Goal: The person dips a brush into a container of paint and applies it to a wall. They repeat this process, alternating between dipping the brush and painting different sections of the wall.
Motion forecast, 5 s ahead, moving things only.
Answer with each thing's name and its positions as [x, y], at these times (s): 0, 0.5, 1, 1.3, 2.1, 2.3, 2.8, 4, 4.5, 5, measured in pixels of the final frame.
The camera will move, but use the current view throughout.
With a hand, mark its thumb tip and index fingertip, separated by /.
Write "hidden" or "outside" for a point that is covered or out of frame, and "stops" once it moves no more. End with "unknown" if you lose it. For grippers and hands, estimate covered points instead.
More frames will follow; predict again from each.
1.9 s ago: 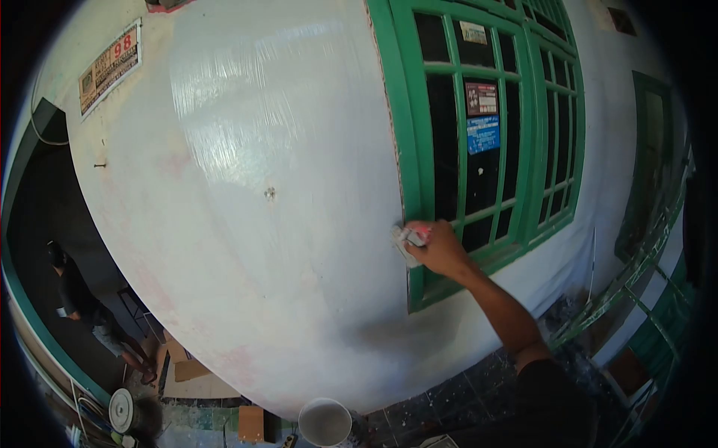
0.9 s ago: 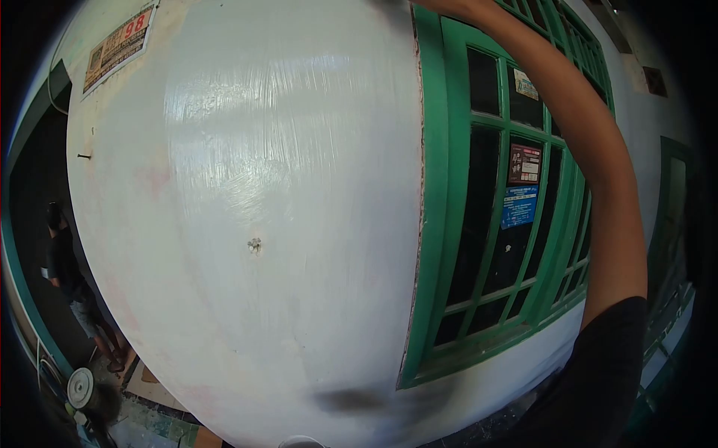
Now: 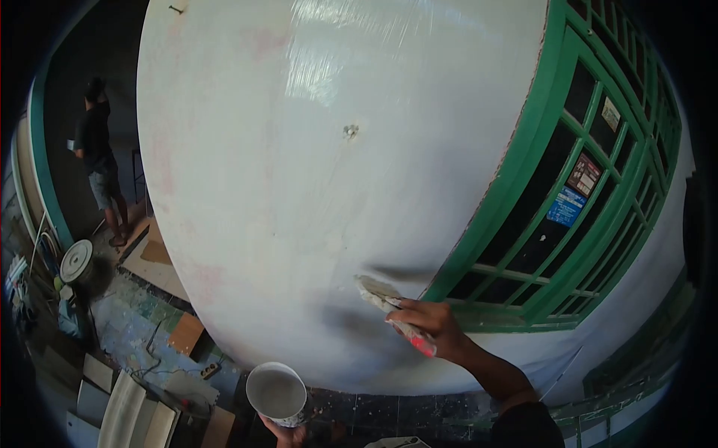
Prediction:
wide paintbrush with red-tipped handle: [395, 311] [394, 137] [358, 174] [332, 251] [423, 195] [352, 246] [312, 333] [394, 214] [392, 162] [324, 151]
small round paint container: [277, 394] [242, 419] [220, 420] [217, 419] [217, 426] [223, 427] [240, 445] [198, 382] stops
left hand: [255, 406]/[279, 386] [223, 428]/[244, 406] [203, 431]/[222, 408] [203, 430]/[221, 407] [204, 433]/[222, 408] [210, 435]/[228, 410] outside/[247, 431] [173, 381]/[198, 375] stops
right hand: [400, 328]/[391, 316] [393, 139]/[397, 129] [367, 199]/[352, 181] [332, 275]/[327, 272] [398, 187]/[396, 171] [353, 271]/[343, 262] [310, 347]/[309, 346] [400, 210]/[413, 206] [386, 162]/[400, 161] [310, 160]/[328, 151]

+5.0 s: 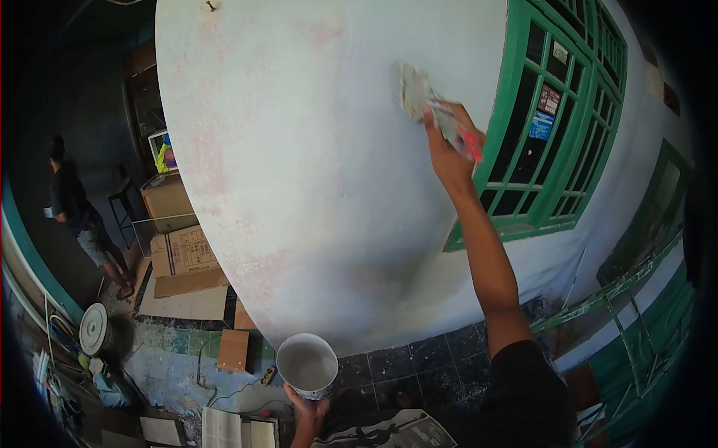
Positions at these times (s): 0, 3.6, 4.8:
wide paintbrush with red-tipped handle: [433, 108] hidden [455, 323]
small round paint container: [307, 366] [274, 386] [355, 386]
left hand: [284, 380]/[306, 363] [258, 397]/[275, 373] [330, 389]/[351, 376]
right hand: [426, 113]/[433, 107] [338, 43]/[336, 42] [474, 325]/[469, 325]

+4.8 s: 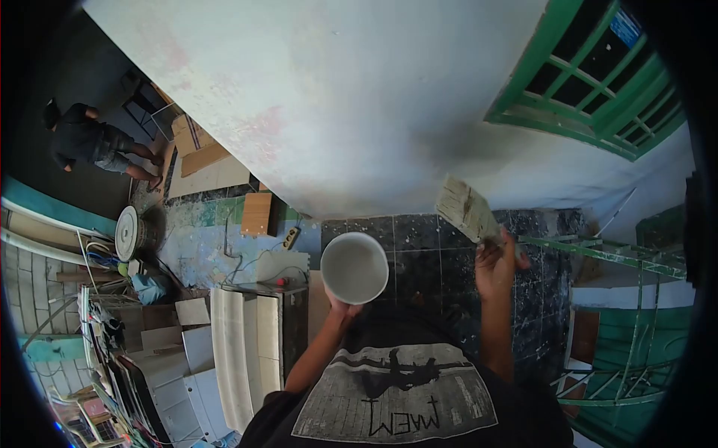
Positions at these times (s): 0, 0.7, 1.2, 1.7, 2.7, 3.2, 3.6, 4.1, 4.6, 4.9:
wide paintbrush with red-tipped handle: [480, 222] [508, 290] [511, 285] [545, 282] [557, 277] [563, 275] [558, 270] [545, 275] [535, 266] [530, 264]
small round paint container: [355, 269] [456, 282] [477, 280] [475, 276] [481, 264] [481, 257] [466, 247] [461, 249] [461, 240] [461, 238]
left hand: [325, 270]/[353, 256] [429, 267]/[454, 263] [452, 264]/[475, 264] [446, 264]/[469, 260] [455, 253]/[474, 248] [455, 252]/[476, 244] [452, 251]/[473, 242] stops
right hand: [503, 233]/[497, 229] [506, 300]/[508, 286] [507, 294]/[508, 280] [538, 289]/[541, 278] [554, 280]/[562, 273] [561, 278]/[567, 272] [567, 272]/[568, 264] [554, 274]/[550, 265] [544, 266]/[544, 257] [539, 266]/[539, 260]

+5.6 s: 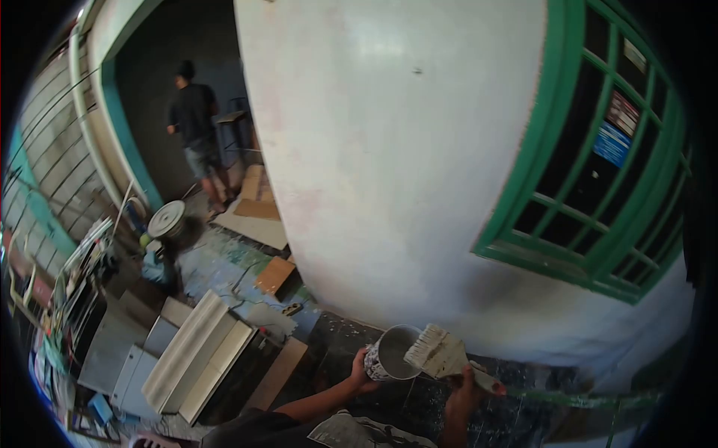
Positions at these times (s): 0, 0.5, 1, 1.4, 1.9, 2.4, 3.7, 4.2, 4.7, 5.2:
wide paintbrush with red-tipped handle: [454, 362] [440, 349] [432, 342] [412, 328] [373, 263] [293, 164] [276, 36] [286, 89] [308, 57] [326, 153]
small round paint container: [395, 354] [379, 348] [370, 347] [355, 334] [320, 296] [262, 284] [262, 275] [260, 272] [262, 273] [266, 277]
left hand: [366, 347]/[390, 346] [351, 345]/[375, 340] [343, 344]/[367, 339] [326, 329]/[349, 324] [291, 294]/[313, 289] [243, 282]/[262, 276] [240, 276]/[261, 269] [240, 274]/[261, 266] [243, 271]/[265, 264] [248, 275]/[270, 269]
right hand: [468, 368]/[474, 364] [456, 353]/[463, 344] [447, 350]/[456, 339] [430, 333]/[436, 327] [390, 264]/[391, 259] [295, 170]/[293, 158] [274, 40]/[281, 32] [289, 102]/[283, 102] [311, 64]/[307, 58] [326, 167]/[321, 164]

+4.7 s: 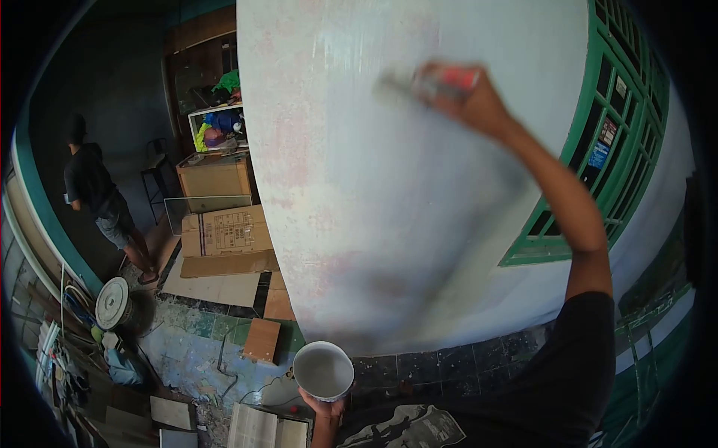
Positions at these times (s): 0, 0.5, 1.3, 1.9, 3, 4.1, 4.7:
wide paintbrush with red-tipped handle: [424, 85] [406, 215] [398, 272] [386, 332] [364, 350] [391, 348] [398, 353]
small round paint container: [323, 372] [322, 372] [325, 372] [327, 372] [352, 369] [340, 363] [348, 367]
right hand: [428, 98]/[422, 87] [411, 234]/[405, 231] unknown

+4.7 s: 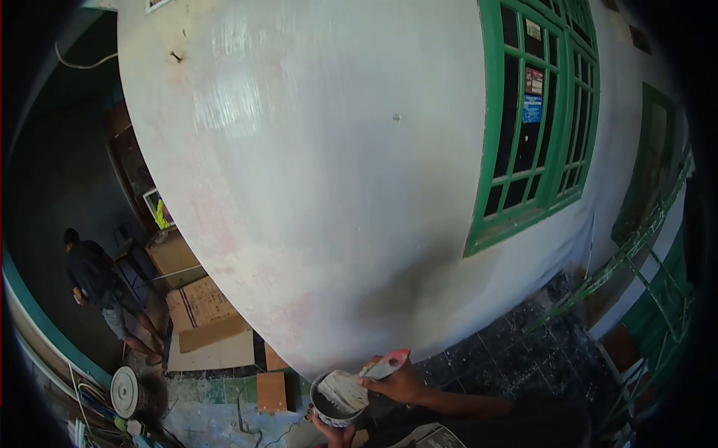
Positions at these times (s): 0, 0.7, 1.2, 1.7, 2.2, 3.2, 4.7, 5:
wide paintbrush with red-tipped handle: [363, 381] [372, 375] [376, 373] [375, 373] [379, 369] [383, 349] [389, 351] [392, 351]
small round paint container: [338, 400] [336, 396] [333, 397] [330, 398] [331, 394] [335, 376] [339, 380] [341, 381]
left hand: [313, 410]/[329, 393] [315, 412]/[332, 400] [315, 413]/[331, 400] [313, 412]/[329, 398] [312, 406]/[326, 388] [306, 392]/[324, 373] [315, 396]/[330, 376] [316, 397]/[332, 377]
right hand: [360, 380]/[366, 372] [376, 367]/[383, 358] [382, 367]/[386, 359] [384, 364]/[385, 359] [386, 361]/[389, 351] [400, 337]/[397, 331] [406, 341]/[402, 341] [406, 342]/[403, 339]

